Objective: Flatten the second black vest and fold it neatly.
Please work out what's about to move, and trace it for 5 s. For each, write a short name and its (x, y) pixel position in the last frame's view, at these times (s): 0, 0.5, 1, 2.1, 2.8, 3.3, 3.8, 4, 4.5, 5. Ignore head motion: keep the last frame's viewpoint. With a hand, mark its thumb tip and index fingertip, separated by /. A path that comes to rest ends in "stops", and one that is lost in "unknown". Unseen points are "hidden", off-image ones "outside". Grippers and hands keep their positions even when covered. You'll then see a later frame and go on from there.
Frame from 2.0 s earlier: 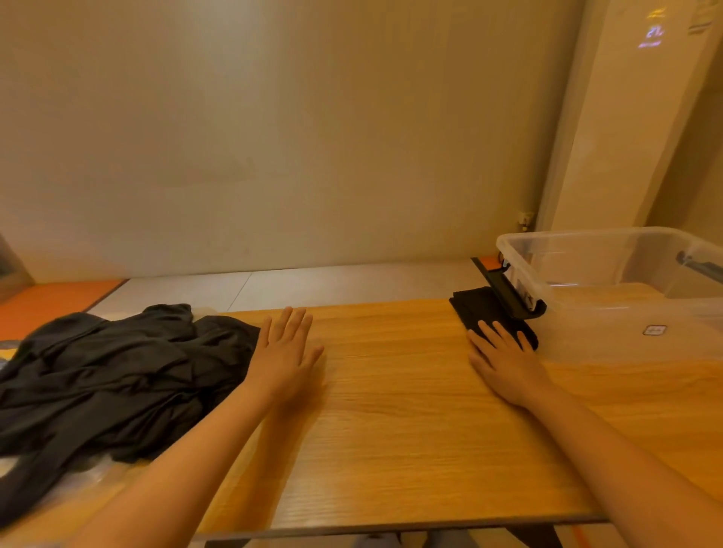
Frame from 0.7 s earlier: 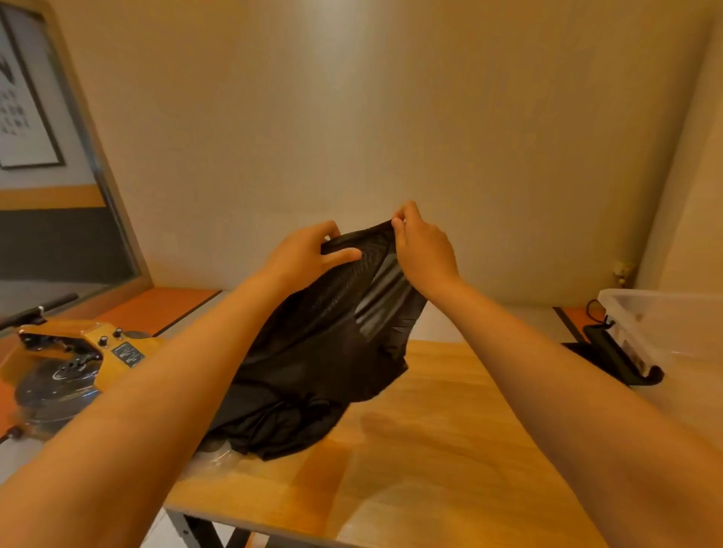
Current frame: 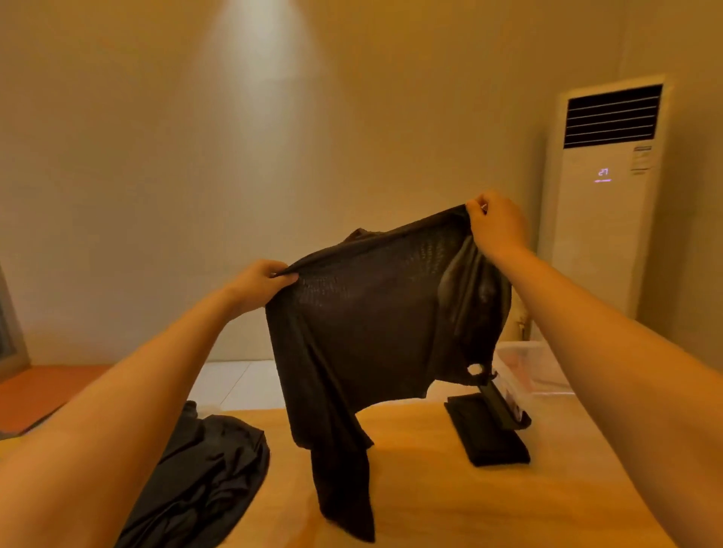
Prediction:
black sleeveless V-neck vest: (373, 322) (374, 449) (391, 491) (394, 344) (394, 314) (388, 421) (386, 544) (386, 544) outside (377, 538)
left hand: (299, 275)/(303, 284) (294, 442)/(293, 449) (387, 416)/(390, 402) (313, 181)/(306, 188) (255, 12)/(268, 38) (316, 278)/(316, 293) (358, 416)/(352, 389) (350, 479)/(346, 437) (317, 499)/(312, 461) (315, 468)/(311, 437)
right hand: (472, 197)/(470, 216) (389, 301)/(388, 305) (454, 443)/(460, 449) (504, 185)/(498, 191) (518, 0)/(541, 40) (433, 270)/(445, 281) (394, 388)/(399, 389) (394, 454)/(397, 450) (433, 485)/(437, 452) (415, 455)/(418, 428)

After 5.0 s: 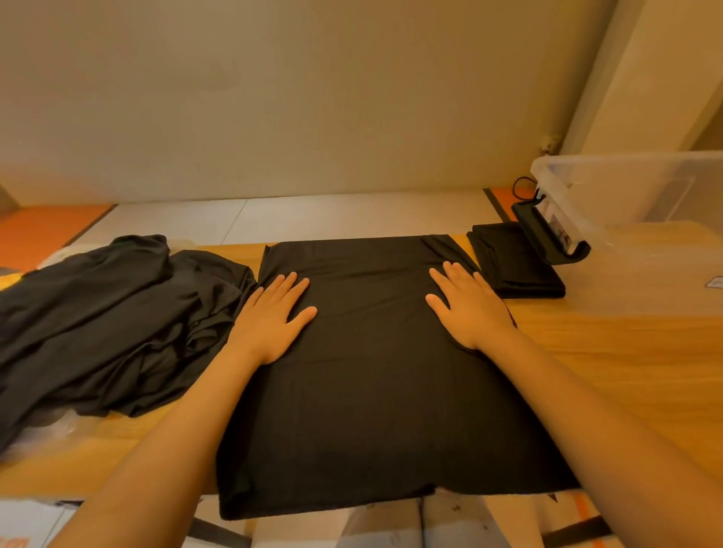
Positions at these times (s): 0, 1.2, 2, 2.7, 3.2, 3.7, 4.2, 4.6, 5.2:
black sleeveless V-neck vest: (382, 362) (384, 354) (381, 347) (363, 293) (355, 113) outside outside (360, 70) outside
left hand: (312, 306)/(305, 274) (246, 503)/(246, 474) (177, 488)/(182, 476) (97, 310)/(128, 306) outside unknown
right hand: (428, 293)/(433, 264) (504, 491)/(510, 411) (590, 458)/(579, 439) (606, 249)/(634, 272) outside unknown

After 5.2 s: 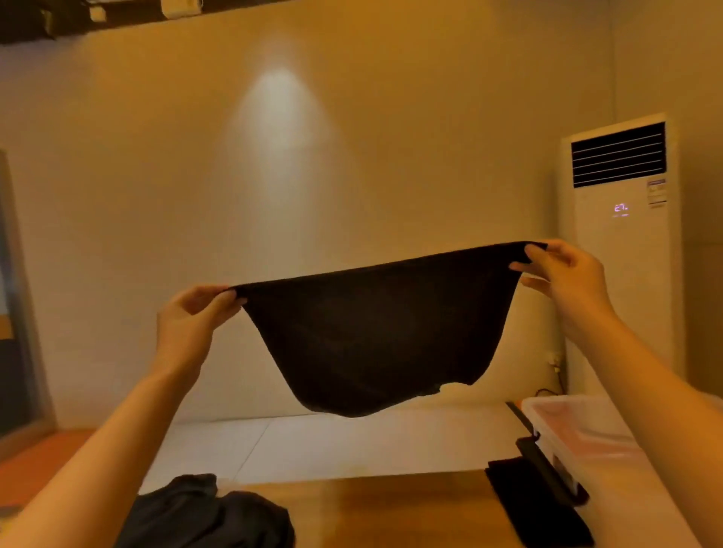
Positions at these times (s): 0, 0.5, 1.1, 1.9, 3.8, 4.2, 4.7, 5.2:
black sleeveless V-neck vest: (384, 333) outside outside outside outside outside outside outside
left hand: (230, 293)/(234, 289) outside outside outside (326, 475)/(321, 475) (334, 472)/(323, 457) outside outside
right hand: (530, 246)/(527, 243) (592, 547)/(581, 533) outside outside (518, 450)/(514, 448) (502, 462)/(493, 444) outside outside

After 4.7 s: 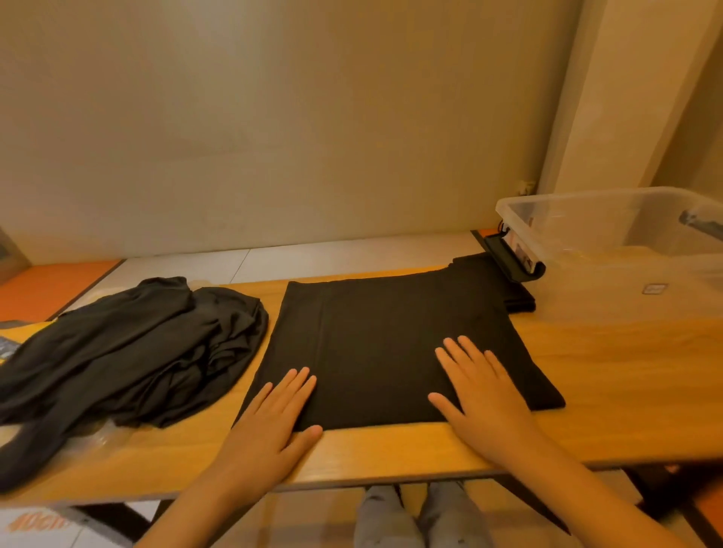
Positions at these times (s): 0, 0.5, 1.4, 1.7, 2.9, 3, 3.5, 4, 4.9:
black sleeveless V-neck vest: (390, 350) (395, 386) (375, 394) (320, 353) (392, 382) (391, 378) (380, 376) (375, 356) (372, 343)
left hand: (323, 428)/(318, 367) (264, 517)/(291, 436) (150, 343)/(165, 336) (60, 128)/(79, 127) (351, 331)/(330, 304) (364, 320)/(348, 294) (339, 320)/(317, 297) (336, 290)/(329, 271) (299, 234)/(298, 210)
right hand: (424, 383)/(437, 337) (477, 508)/(485, 403) (551, 351)/(530, 356) (526, 188)/(504, 194) (446, 353)/(435, 325) (442, 363)/(441, 330) (410, 315)/(422, 291) (392, 279)/(397, 262) (385, 222)/(391, 199)

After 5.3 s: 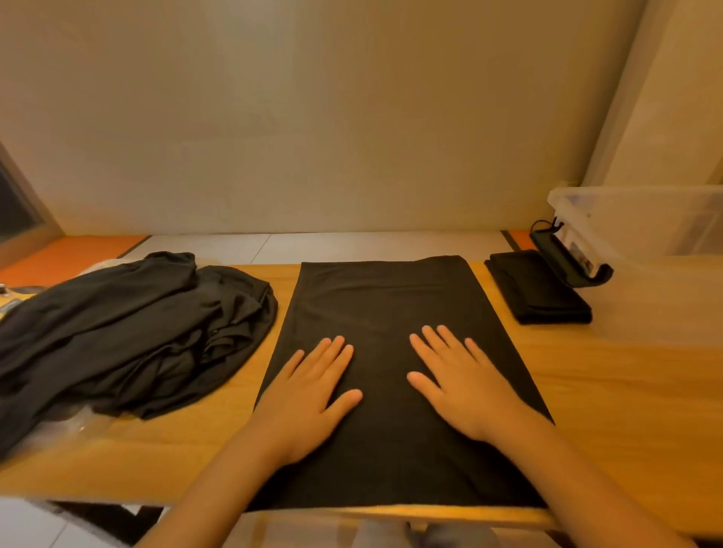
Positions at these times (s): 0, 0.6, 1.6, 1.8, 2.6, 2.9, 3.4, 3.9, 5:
black sleeveless V-neck vest: (390, 367) (396, 388) (398, 426) (402, 491) (396, 365) (391, 362) (389, 362) (385, 363) (389, 356)
left hand: (363, 392)/(354, 335) (340, 526)/(324, 401) (205, 511)/(243, 500) (200, 541)/(223, 516) (296, 309)/(286, 317) (288, 305)/(276, 312) (318, 309)/(298, 280) (315, 366)/(295, 325) (377, 340)/(370, 301)
right hand: (407, 367)/(411, 324) (446, 454)/(458, 378) unknown

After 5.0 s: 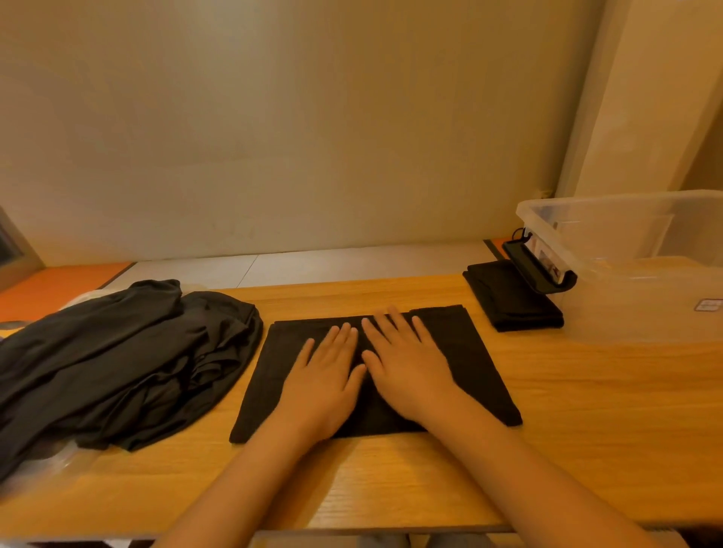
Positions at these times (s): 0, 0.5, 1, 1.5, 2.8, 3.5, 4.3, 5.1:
black sleeveless V-neck vest: (373, 371) (373, 378) (402, 379) (397, 390) (406, 429) (403, 384) (399, 376) (393, 377)
left hand: (361, 356)/(353, 318) (284, 393)/(275, 348) (320, 403)/(341, 370) (383, 397)/(360, 350) (328, 540)/(353, 475) (328, 333)/(341, 340) (336, 320)/(339, 314) (374, 341)/(376, 308)
right hand: (366, 342)/(367, 307) (457, 380)/(462, 341) (450, 420)/(455, 382) (402, 399)/(398, 358) outside/(452, 479) (453, 321)/(445, 328) (436, 314)/(442, 290) (400, 331)/(400, 306)

